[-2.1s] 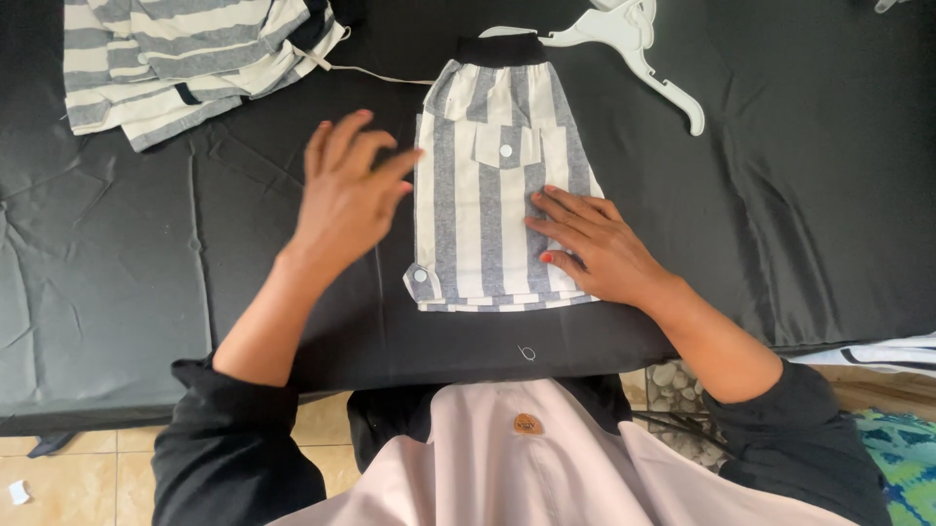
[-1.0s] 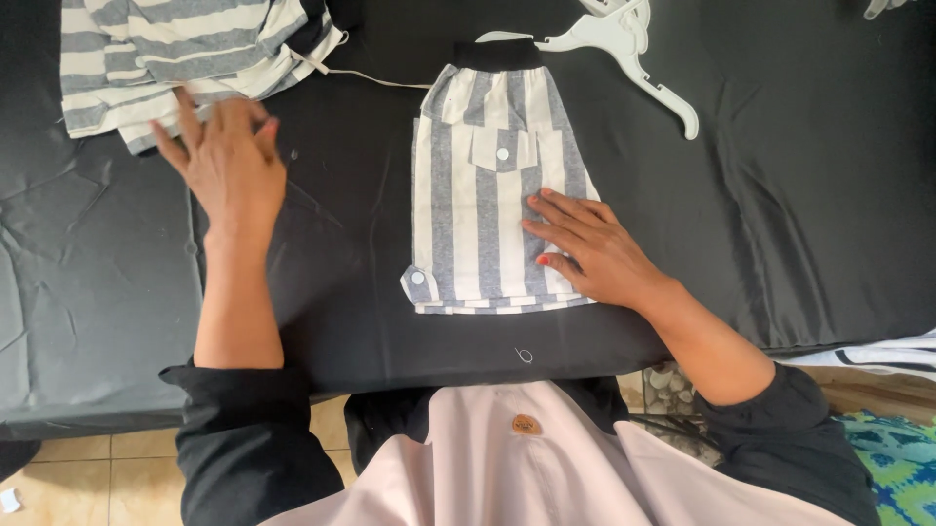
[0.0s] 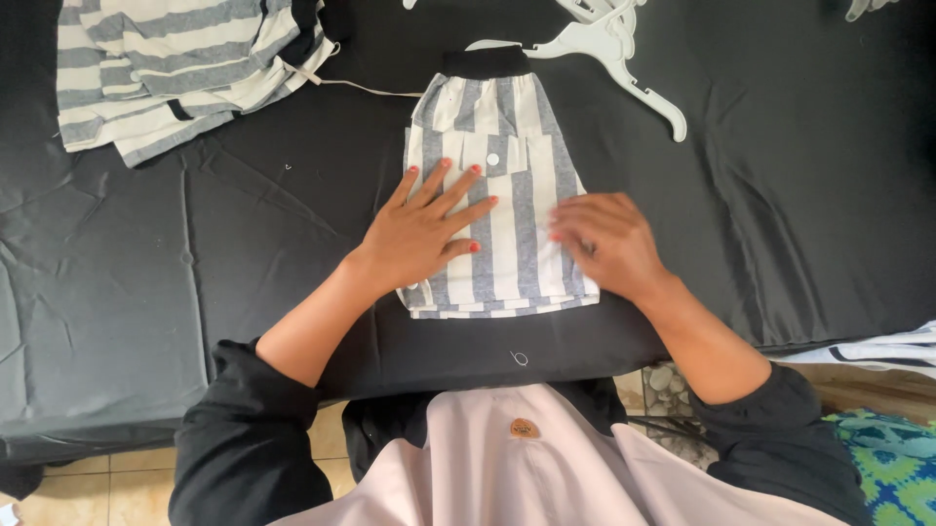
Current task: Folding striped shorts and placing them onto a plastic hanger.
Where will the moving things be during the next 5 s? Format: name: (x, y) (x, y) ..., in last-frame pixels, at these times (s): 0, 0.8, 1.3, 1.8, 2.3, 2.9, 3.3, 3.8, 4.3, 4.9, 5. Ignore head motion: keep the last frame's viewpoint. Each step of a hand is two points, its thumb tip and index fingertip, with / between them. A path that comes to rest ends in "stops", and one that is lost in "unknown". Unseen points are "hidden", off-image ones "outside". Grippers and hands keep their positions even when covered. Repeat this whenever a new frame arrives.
grey and white striped shorts: (491, 194) (500, 191) (538, 162) (555, 204) (509, 221) stops
left hand: (480, 246)/(496, 199) (582, 128)/(560, 129) (593, 67)/(563, 74) (492, 104)/(495, 87) (495, 228)/(498, 174) (525, 221)/(504, 151) (523, 218)/(506, 135) (522, 219)/(505, 137) (520, 218)/(504, 135) (519, 213)/(494, 140) (517, 214)/(493, 153)
right hand: (553, 234)/(552, 232) (565, 219)/(597, 198) (614, 220)/(629, 165) (583, 374)/(538, 328) (516, 244)/(522, 179) (531, 186)/(529, 148) (577, 115)/(549, 100) (546, 112)/(545, 113) (573, 88)/(574, 91) (456, 109)/(444, 115) (413, 105)/(389, 113)

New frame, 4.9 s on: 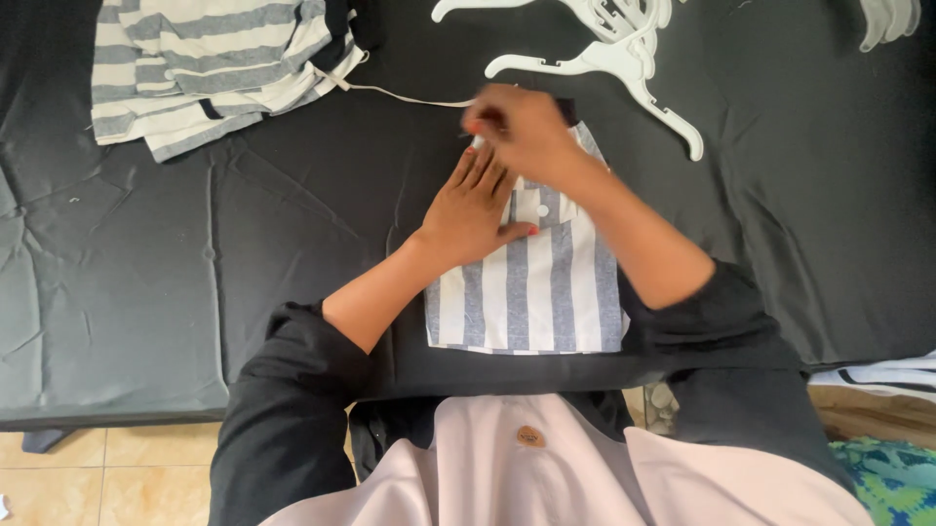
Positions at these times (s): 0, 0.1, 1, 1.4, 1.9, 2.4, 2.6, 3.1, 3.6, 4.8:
grey and white striped shorts: (525, 231) (525, 231) (525, 231) (525, 231) (525, 231) (525, 231) (525, 238) (527, 211) (523, 186) (522, 188)
left hand: (536, 227)/(515, 155) (533, 228)/(513, 167) (534, 227)/(534, 159) (534, 227)/(530, 162) (534, 229)/(515, 151) (535, 236)/(512, 154) (532, 250)/(516, 172) (528, 268)/(525, 197) (503, 256)/(523, 207) (416, 240)/(408, 242)
right hand: (482, 123)/(470, 128) (441, 116)/(417, 123) (564, 137)/(567, 116) (585, 127)/(570, 117) (560, 162)/(546, 131) (573, 183)/(575, 167) (572, 214)/(564, 188) (538, 253)/(536, 196) (520, 243)/(522, 180) (515, 261)/(508, 209)

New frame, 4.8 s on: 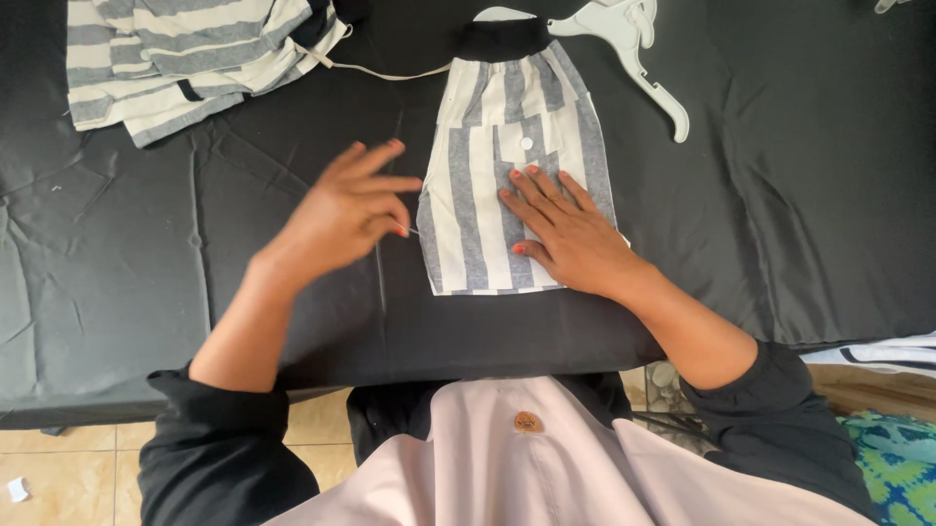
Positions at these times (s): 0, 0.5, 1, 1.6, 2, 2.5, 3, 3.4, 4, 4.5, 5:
left hand: (407, 230)/(398, 232) (258, 154)/(237, 78) (484, 228)/(499, 173) (477, 268)/(489, 196) (526, 276)/(531, 196) (526, 275)/(533, 198) (530, 238)/(543, 193) (526, 212)/(528, 167) (533, 235)/(514, 153) (525, 225)/(505, 145) (522, 220)/(502, 143)
right hand: (511, 249)/(502, 194) (515, 247)/(501, 194) (509, 251)/(505, 195) (595, 171)/(622, 120) (536, 225)/(536, 163) (636, 150)/(628, 127) (602, 162)/(613, 166) (599, 176)/(571, 165) (567, 219)/(554, 181) (556, 251)/(554, 232) (591, 198)/(593, 208)

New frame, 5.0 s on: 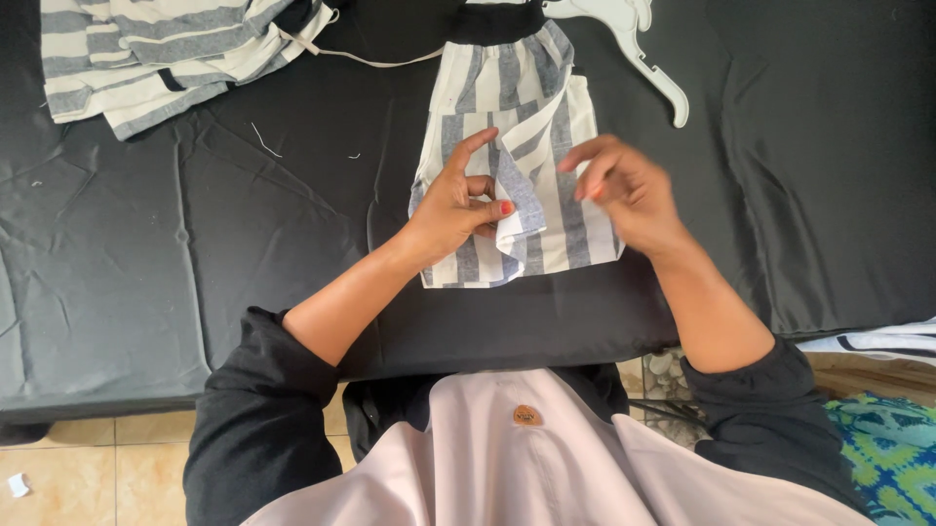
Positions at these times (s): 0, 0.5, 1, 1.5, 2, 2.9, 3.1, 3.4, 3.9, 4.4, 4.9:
grey and white striped shorts: (509, 156) (507, 154) (509, 155) (507, 154) (514, 155) (512, 155) (537, 155) (554, 164) (534, 180) stops
left hand: (515, 207)/(493, 128) (499, 191)/(485, 125) (490, 185)/(488, 132) (498, 191)/(493, 136) (500, 191)/(499, 133) (490, 195)/(498, 194) (481, 194)/(483, 195) (419, 193)/(429, 196) (304, 234)/(331, 231) (505, 250)/(513, 190) (483, 253)/(488, 192)
right hand: (585, 184)/(586, 194) (614, 142)/(591, 143) (545, 184)/(543, 177) (511, 227)/(512, 198) (650, 128)/(639, 154) (577, 172)/(593, 164) (605, 157)/(623, 150) (663, 157)/(676, 155) (736, 144)/(720, 128) (533, 205)/(532, 144) (619, 171)/(628, 111)

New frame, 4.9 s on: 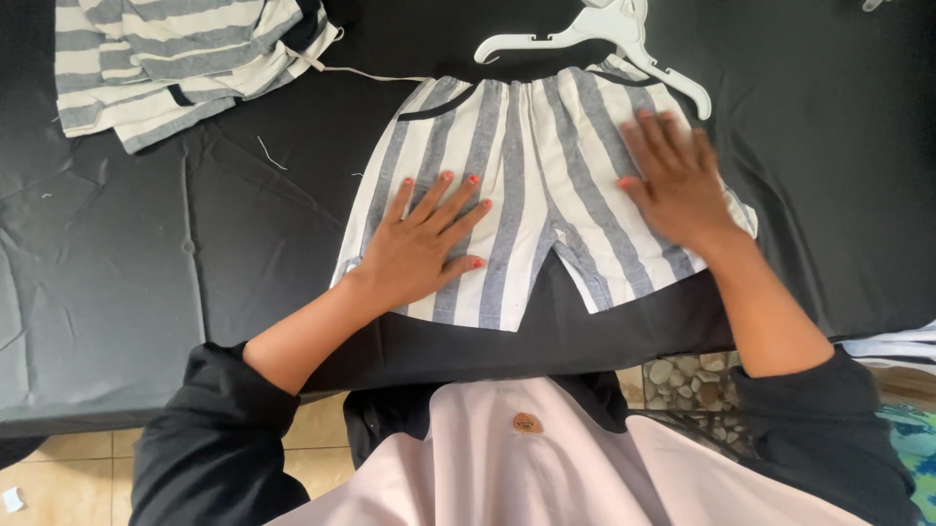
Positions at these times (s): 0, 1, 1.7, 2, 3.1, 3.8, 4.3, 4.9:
left hand: (484, 263)/(488, 203) (497, 191)/(501, 131) (514, 300)/(531, 244) (489, 300)/(512, 252) (517, 188)/(515, 123) (498, 100)/(489, 52) (499, 101)/(487, 48) (504, 95)/(488, 52)
right hand: (617, 183)/(625, 124) (594, 150)/(588, 104) (561, 253)/(554, 192) (585, 243)/(575, 191) (555, 145)/(558, 88) (538, 71)/(535, 64) (554, 55)/(547, 62) outside

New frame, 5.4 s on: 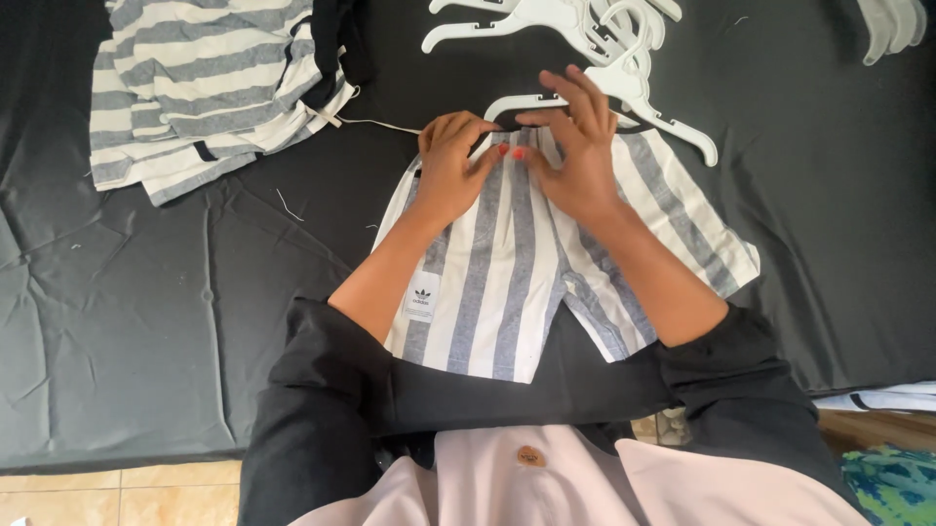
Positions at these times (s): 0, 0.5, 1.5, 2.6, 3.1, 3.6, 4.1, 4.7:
left hand: (502, 146)/(499, 131) (507, 152)/(506, 140) (509, 153)/(508, 143) (508, 155)/(505, 143) (502, 150)/(500, 137) (480, 165)/(476, 112) (489, 152)/(492, 125) (498, 169)/(501, 136)
right hand: (517, 141)/(520, 122) (532, 147)/(523, 136) (550, 131)/(538, 133) (667, 79)/(668, 85) (618, 98)/(610, 89) (569, 174)/(578, 156) (548, 164)/(541, 156) (524, 152)/(531, 150)

